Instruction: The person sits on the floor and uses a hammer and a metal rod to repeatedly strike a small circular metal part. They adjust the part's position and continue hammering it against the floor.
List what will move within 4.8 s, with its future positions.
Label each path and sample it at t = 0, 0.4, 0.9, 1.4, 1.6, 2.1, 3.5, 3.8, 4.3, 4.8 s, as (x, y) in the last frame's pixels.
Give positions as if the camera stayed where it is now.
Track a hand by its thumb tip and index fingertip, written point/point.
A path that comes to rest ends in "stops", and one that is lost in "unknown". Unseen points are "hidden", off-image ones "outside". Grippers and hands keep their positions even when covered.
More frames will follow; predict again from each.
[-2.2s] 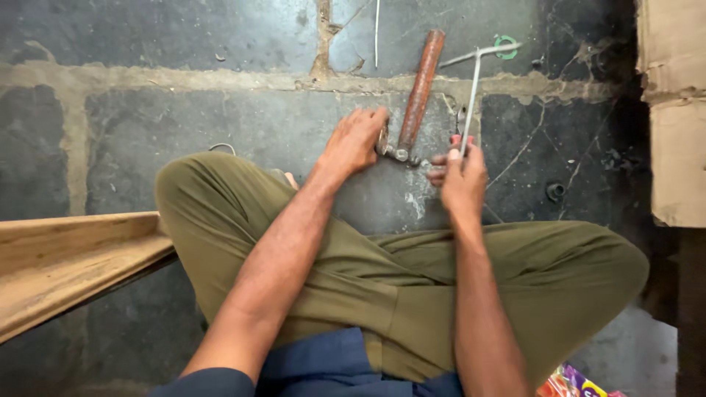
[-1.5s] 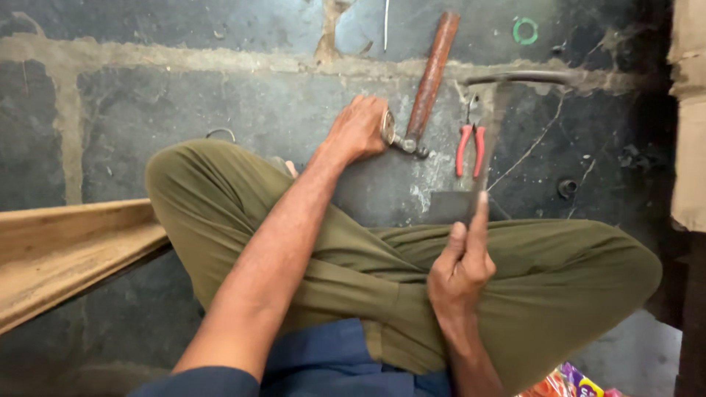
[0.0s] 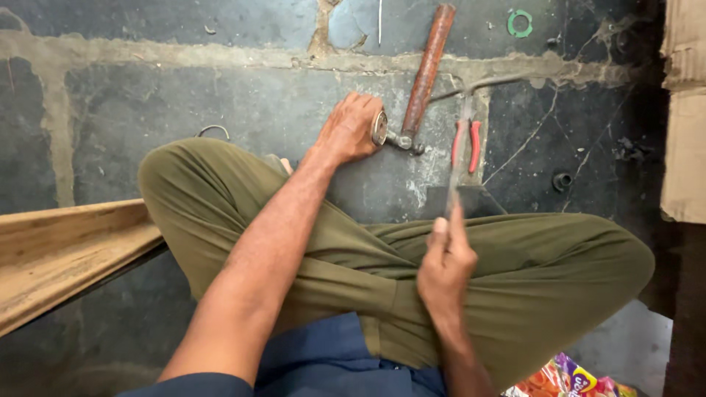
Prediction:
T-shaped metal rod: (460, 143) (457, 146) (423, 152) (433, 149) (480, 137) (418, 168) (466, 156) (428, 172) (462, 164) (435, 173)
small circular metal part: (378, 127) (380, 129) (383, 127) (384, 130) (384, 131) (389, 136) stops
left hand: (375, 133)/(374, 117) (375, 133)/(376, 118) (375, 136)/(377, 110) (375, 136)/(377, 111) (376, 133)/(379, 111) (383, 142)/(382, 118) (386, 145)/(386, 118) (386, 142)/(386, 117) (389, 149)/(390, 121) (390, 158)/(389, 128)
right hand: (440, 221)/(456, 193) (438, 215)/(452, 190) (422, 214)/(430, 192) (437, 219)/(455, 193) (451, 231)/(471, 204) (420, 225)/(429, 199) (445, 227)/(458, 200) (435, 234)/(449, 207) (442, 234)/(452, 214) (436, 243)/(443, 222)

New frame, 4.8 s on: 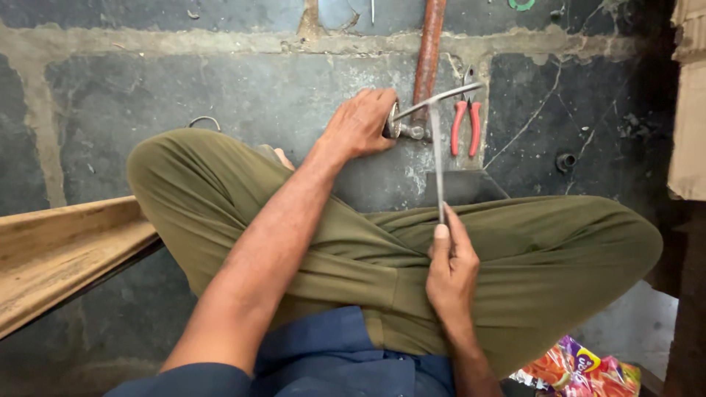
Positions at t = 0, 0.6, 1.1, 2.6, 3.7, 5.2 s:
T-shaped metal rod: (438, 154) (496, 136) (557, 141) (501, 133) (449, 148) (444, 156)
right hand: (440, 228)/(448, 205) (469, 232)/(490, 203) (481, 244)/(503, 217) (467, 230)/(487, 201) (442, 227)/(453, 203) (441, 234)/(448, 210)

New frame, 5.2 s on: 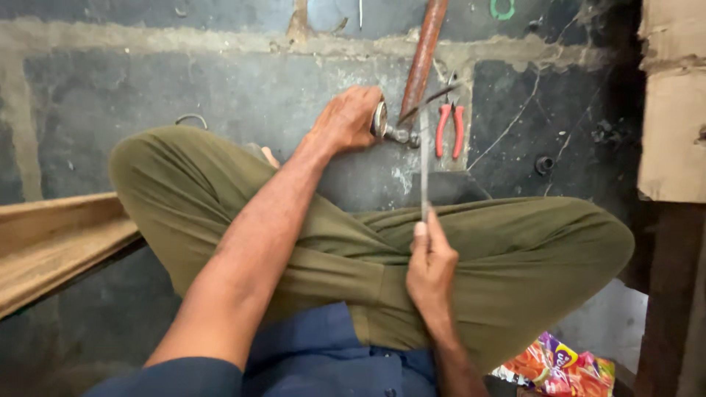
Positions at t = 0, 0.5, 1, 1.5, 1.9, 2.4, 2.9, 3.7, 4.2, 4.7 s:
T-shaped metal rod: (425, 157) (453, 147) (439, 144) (493, 132) (507, 133) (524, 133) (449, 141) (430, 152) (504, 138) (544, 134)
small circular metal part: (378, 119) (377, 120) (385, 115) (389, 114) (387, 113) (386, 109) (388, 109) stops
left hand: (374, 131)/(373, 105) (371, 129)/(372, 101) (379, 136)/(376, 105) (384, 124)/(381, 104) (383, 125)/(378, 102) (381, 124)/(377, 101) (384, 123)/(380, 96) (388, 120)/(385, 96) stops
right hand: (422, 230)/(429, 208) (431, 224)/(431, 207) (437, 219)/(448, 193) (456, 229)/(474, 202) (455, 235)/(472, 210) (464, 225)/(479, 197) (438, 217)/(451, 191) (432, 210)/(439, 190) (454, 219)/(461, 199) (476, 225)/(507, 197)

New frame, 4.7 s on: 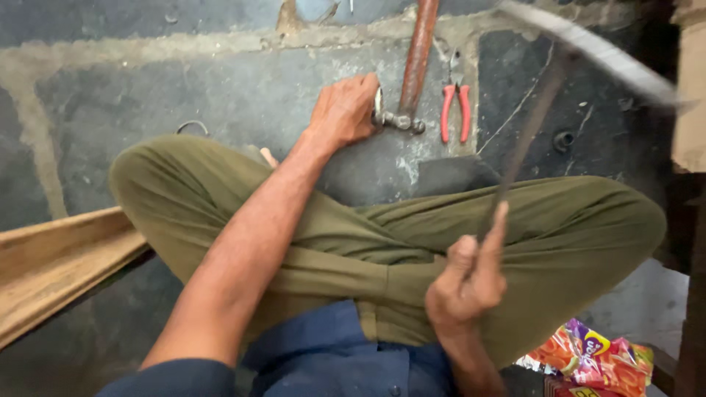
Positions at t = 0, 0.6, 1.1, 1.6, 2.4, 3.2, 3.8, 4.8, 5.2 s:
T-shaped metal rod: (529, 130) (455, 144) (452, 135) (422, 153) (404, 160) (435, 137) (432, 130) (401, 153) (448, 141)
small circular metal part: (377, 106) (377, 114) (384, 110) (382, 110) (371, 114) (369, 113) (367, 114) (370, 119) (372, 122)
left hand: (372, 117)/(367, 94) (370, 123)/(369, 93) (388, 132)/(380, 95) (377, 117)/(373, 96) (365, 130)/(363, 103) (362, 124)/(362, 97) (360, 132)/(356, 102) (363, 133)/(362, 109) (366, 141)/(363, 112)
right hand: (462, 232)/(494, 200) (446, 225)/(457, 198) (448, 214)/(460, 184) (427, 222)/(440, 189) (413, 227)/(425, 194) (426, 226)/(438, 196) (421, 225)/(440, 197) (416, 230)/(430, 200) (421, 235)/(439, 207)

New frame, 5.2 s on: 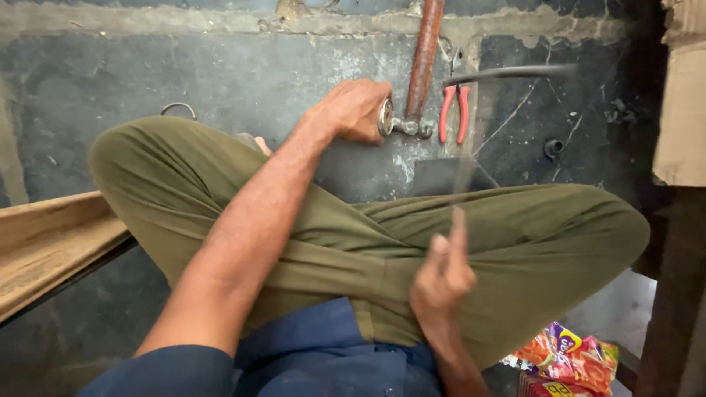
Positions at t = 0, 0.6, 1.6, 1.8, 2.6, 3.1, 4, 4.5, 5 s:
T-shaped metal rod: (472, 141) (481, 137) (436, 148) (477, 139) (518, 140) (456, 153) (456, 144) (523, 140) (498, 149)
left hand: (378, 136)/(376, 106) (377, 137)/(377, 112) (387, 128)/(384, 111) (387, 130)/(385, 110) (389, 129)/(385, 113) (390, 127)/(383, 113) (389, 129)/(385, 114) (390, 129)/(385, 115) (382, 135)/(388, 94)
right hand: (439, 235)/(458, 207) (450, 230)/(465, 204) (437, 232)/(453, 202) (451, 243)/(464, 214) (460, 242)/(473, 213) (446, 241)/(459, 215) (443, 234)/(453, 207) (461, 242)/(471, 212) (459, 241)/(455, 222)

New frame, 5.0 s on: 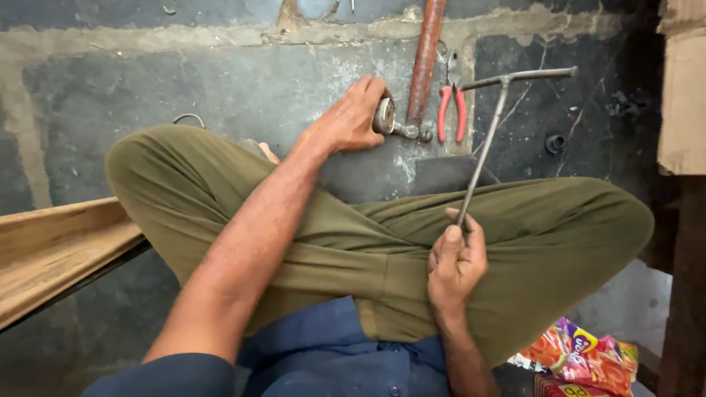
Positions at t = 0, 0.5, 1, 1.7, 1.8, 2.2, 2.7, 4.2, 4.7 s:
T-shaped metal rod: (488, 141) (459, 138) (506, 125) (475, 124) (494, 123) (466, 127) (428, 144) (409, 155) (451, 138)
left hand: (378, 134)/(382, 95) (390, 135)/(384, 101) (385, 132)/(382, 102) (384, 131)/(381, 104) (383, 131)/(380, 105) (380, 131)/(378, 106) (382, 132)/(379, 104) (382, 144)/(397, 105) (380, 145)/(398, 100)
right hand: (454, 232)/(450, 214) (446, 225)/(456, 198) (455, 223)/(468, 196) (449, 225)/(460, 198) (450, 225)/(462, 198) (452, 222)/(461, 198) (440, 220)/(442, 199) (434, 219)/(430, 194) (453, 225)/(465, 193)

